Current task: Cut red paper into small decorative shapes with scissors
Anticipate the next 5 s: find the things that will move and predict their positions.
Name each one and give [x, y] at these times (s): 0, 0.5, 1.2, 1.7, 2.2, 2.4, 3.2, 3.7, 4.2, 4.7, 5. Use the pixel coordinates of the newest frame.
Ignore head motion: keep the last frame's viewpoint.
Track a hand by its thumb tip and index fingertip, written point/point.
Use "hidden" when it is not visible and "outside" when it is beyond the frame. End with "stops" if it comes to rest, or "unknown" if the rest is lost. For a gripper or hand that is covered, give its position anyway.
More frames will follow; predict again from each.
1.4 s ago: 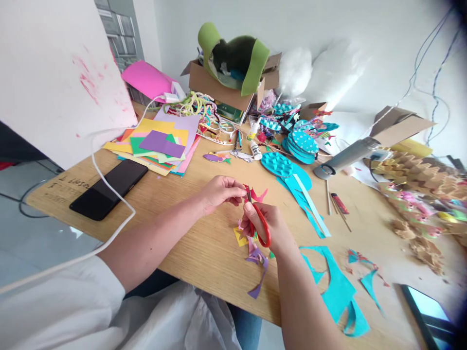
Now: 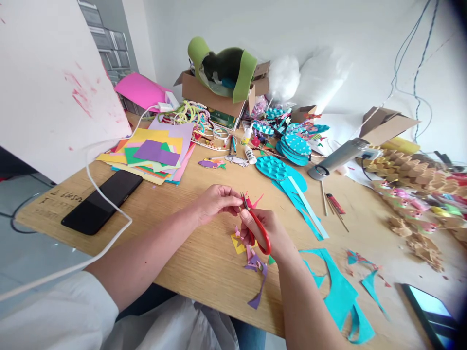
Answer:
red paper piece: [252, 202] [252, 201] [253, 201] [253, 201] [256, 206] [256, 207] [246, 202] [245, 202] [240, 206] stops

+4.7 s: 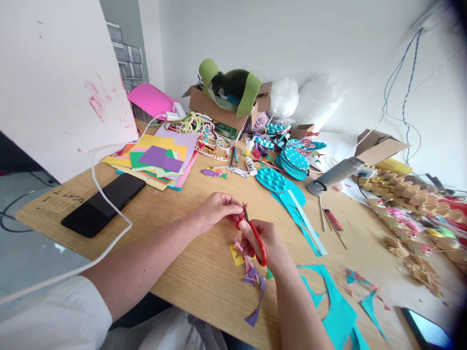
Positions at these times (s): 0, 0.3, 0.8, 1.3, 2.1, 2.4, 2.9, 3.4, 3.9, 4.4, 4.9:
red-handled scissors: [256, 236] [256, 236] [256, 236] [256, 235] [255, 235] [273, 229] [268, 225] [270, 224] [265, 226] [261, 228] [275, 224]
red paper piece: [239, 218] [239, 218] [238, 215] [240, 218] [241, 215] [263, 212] [256, 209] [258, 210] [250, 218] [244, 220] [247, 216]
small red paper cutout: hidden hidden hidden hidden hidden [241, 203] [217, 194] [218, 208] hidden hidden hidden
left hand: [246, 211]/[243, 213] [246, 210]/[242, 211] [244, 205]/[242, 210] [245, 211]/[242, 211] [244, 210]/[240, 209] [240, 203]/[238, 202] [230, 202]/[227, 202] [217, 207]/[218, 211] [252, 212]/[243, 214] [243, 204]/[237, 199] [245, 237]/[241, 231]
right hand: [236, 223]/[244, 241] [235, 223]/[245, 241] [234, 224]/[245, 242] [233, 224]/[245, 241] [233, 227]/[247, 242] [246, 219]/[261, 215] [253, 215]/[260, 217] [255, 214]/[262, 218] [244, 218]/[252, 219] [242, 222]/[252, 221] [252, 213]/[261, 215]

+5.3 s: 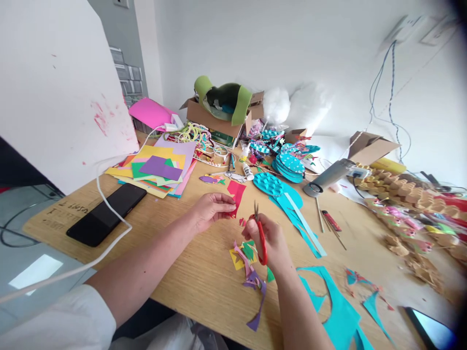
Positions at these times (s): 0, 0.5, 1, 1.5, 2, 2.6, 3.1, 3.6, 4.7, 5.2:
red-handled scissors: [260, 234] [248, 240] [248, 239] [249, 237] [250, 237] [249, 236] [248, 235] [249, 235] [251, 237] [252, 238]
red paper piece: [235, 196] [225, 191] [227, 194] [226, 198] [226, 200] [224, 200] [224, 200] [224, 199] [228, 197] [228, 198]
right hand: [244, 220]/[248, 231] [228, 230]/[242, 244] [229, 228]/[243, 243] [231, 224]/[241, 241] [231, 224]/[240, 241] [231, 224]/[240, 242] [231, 224]/[239, 240] [230, 224]/[240, 241] stops

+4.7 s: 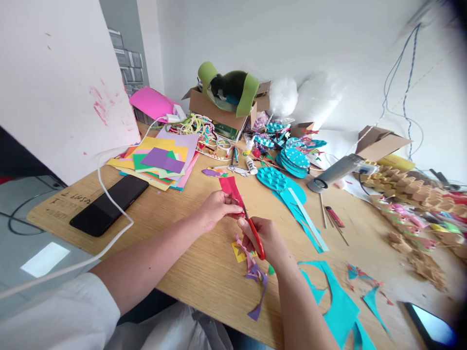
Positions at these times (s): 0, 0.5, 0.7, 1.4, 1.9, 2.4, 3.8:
red paper piece: [231, 191] [232, 191] [231, 191] [232, 191] [232, 191] [236, 192] [243, 205]

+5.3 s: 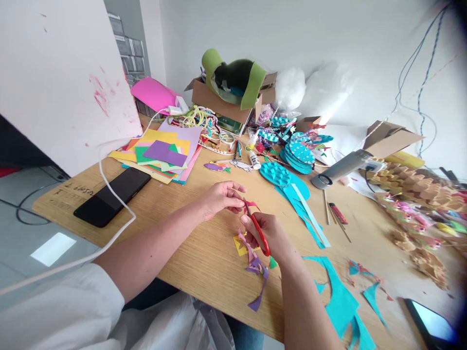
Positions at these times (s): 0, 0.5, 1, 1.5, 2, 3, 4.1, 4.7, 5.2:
red paper piece: [250, 205] [257, 201] [260, 204] [262, 205] [263, 206] [264, 212] [259, 208] [249, 207] [249, 206]
left hand: [246, 205]/[247, 193] [245, 207]/[246, 194] [246, 205]/[246, 193] [246, 205]/[246, 192] [246, 207]/[247, 193] [246, 206]/[245, 192] [245, 198]/[241, 186] [247, 205]/[244, 191] [247, 206]/[245, 192]

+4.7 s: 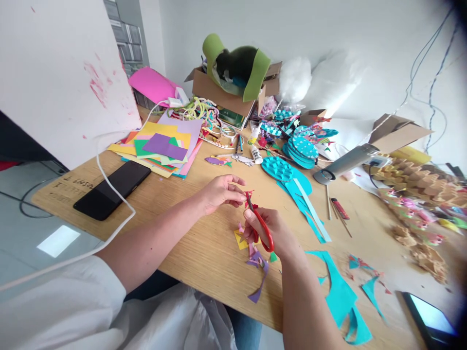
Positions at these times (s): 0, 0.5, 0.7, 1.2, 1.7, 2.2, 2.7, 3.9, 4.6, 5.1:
red paper piece: [250, 201] [250, 200] [250, 200] [250, 199] [250, 199] [247, 203] [243, 206] [238, 206] stops

